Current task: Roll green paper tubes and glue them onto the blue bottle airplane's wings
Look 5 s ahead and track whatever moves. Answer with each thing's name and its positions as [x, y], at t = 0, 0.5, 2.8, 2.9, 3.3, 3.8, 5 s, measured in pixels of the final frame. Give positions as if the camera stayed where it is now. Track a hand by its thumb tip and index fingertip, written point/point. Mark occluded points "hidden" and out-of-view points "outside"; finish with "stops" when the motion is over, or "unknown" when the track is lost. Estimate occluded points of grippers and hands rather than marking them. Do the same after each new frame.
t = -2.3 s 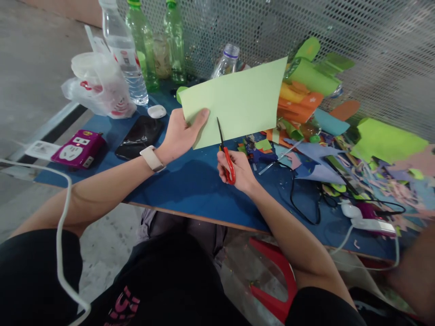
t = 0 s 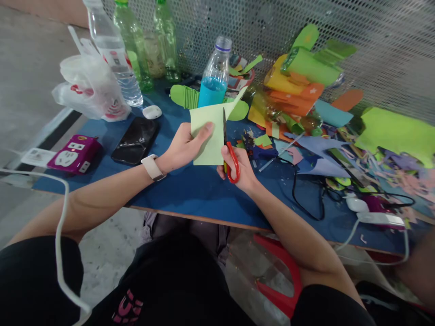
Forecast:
red and yellow scissors: [228, 154] [231, 154] [254, 52] [254, 64] [254, 124] [244, 147] [232, 156]
pale green paper piece: [208, 135] [210, 141] [219, 161] [218, 162] [213, 145] [214, 154] [213, 105]
left hand: [217, 123]/[202, 142] [219, 128]/[207, 144] [227, 153]/[214, 164] [227, 154]/[213, 165] [218, 135]/[215, 144] unknown
right hand: [218, 144]/[224, 163] [222, 142]/[223, 164] [235, 57]/[248, 62] unknown

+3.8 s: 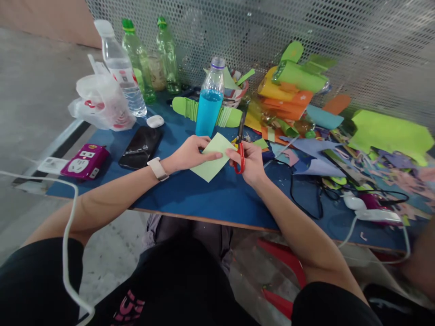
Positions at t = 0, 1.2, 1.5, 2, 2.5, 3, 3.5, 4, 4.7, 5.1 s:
red and yellow scissors: [241, 150] [231, 160] [228, 161] [228, 160] [226, 160] stops
pale green paper piece: [213, 158] [211, 114] [217, 123] [217, 124] [216, 125] [214, 126] [217, 130] [217, 132] [213, 138] [215, 137]
right hand: [224, 147]/[232, 155] [218, 157]/[218, 165] [215, 158]/[216, 168] [216, 155]/[216, 167] [213, 153]/[215, 169] stops

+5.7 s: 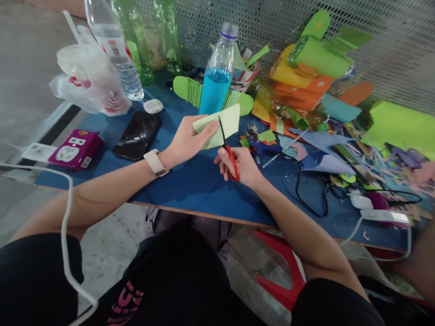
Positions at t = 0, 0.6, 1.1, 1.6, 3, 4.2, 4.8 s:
red and yellow scissors: [229, 156] [231, 156] [230, 158] [240, 155] [233, 164] stops
pale green paper piece: [217, 127] [217, 135] [210, 136] [205, 128] [219, 154] stops
left hand: [227, 119]/[206, 137] [228, 128]/[207, 143] [228, 130]/[225, 138] [219, 117]/[215, 131] [234, 150]/[207, 156] [230, 144]/[220, 152] [225, 146]/[219, 153]
right hand: [215, 147]/[217, 166] [216, 145]/[218, 164] [213, 149]/[218, 167] [226, 152]/[223, 166] [226, 141]/[223, 147] [225, 144]/[222, 145] [225, 147]/[222, 146]

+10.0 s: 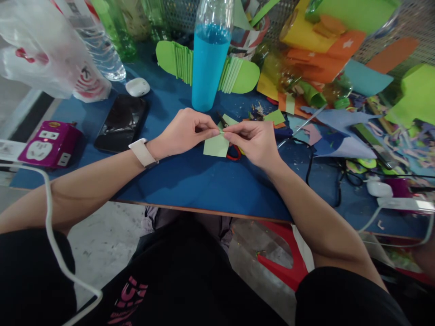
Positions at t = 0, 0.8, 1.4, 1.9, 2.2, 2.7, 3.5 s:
pale green paper piece: [216, 145] [216, 145] [218, 145] [220, 155] stops
left hand: [222, 132]/[216, 137] [224, 135]/[219, 138] [229, 119]/[223, 123] [232, 118]/[230, 131] [236, 128]/[235, 135] [234, 130]/[232, 135] [229, 133]/[232, 136]
right hand: [221, 134]/[222, 135] [219, 137]/[223, 135] [217, 140]/[221, 136] [223, 136]/[227, 132] [229, 130]/[228, 137] [244, 123]/[237, 130] [232, 129]/[229, 132]

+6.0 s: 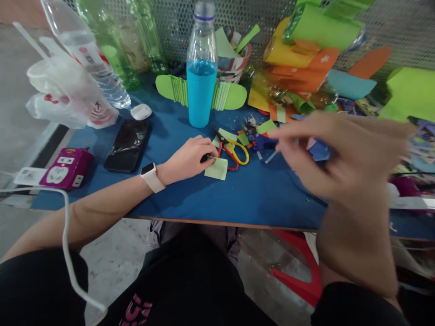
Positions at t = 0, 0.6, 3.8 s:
right hand: [287, 123]/[276, 131] [274, 135]/[256, 132] unknown

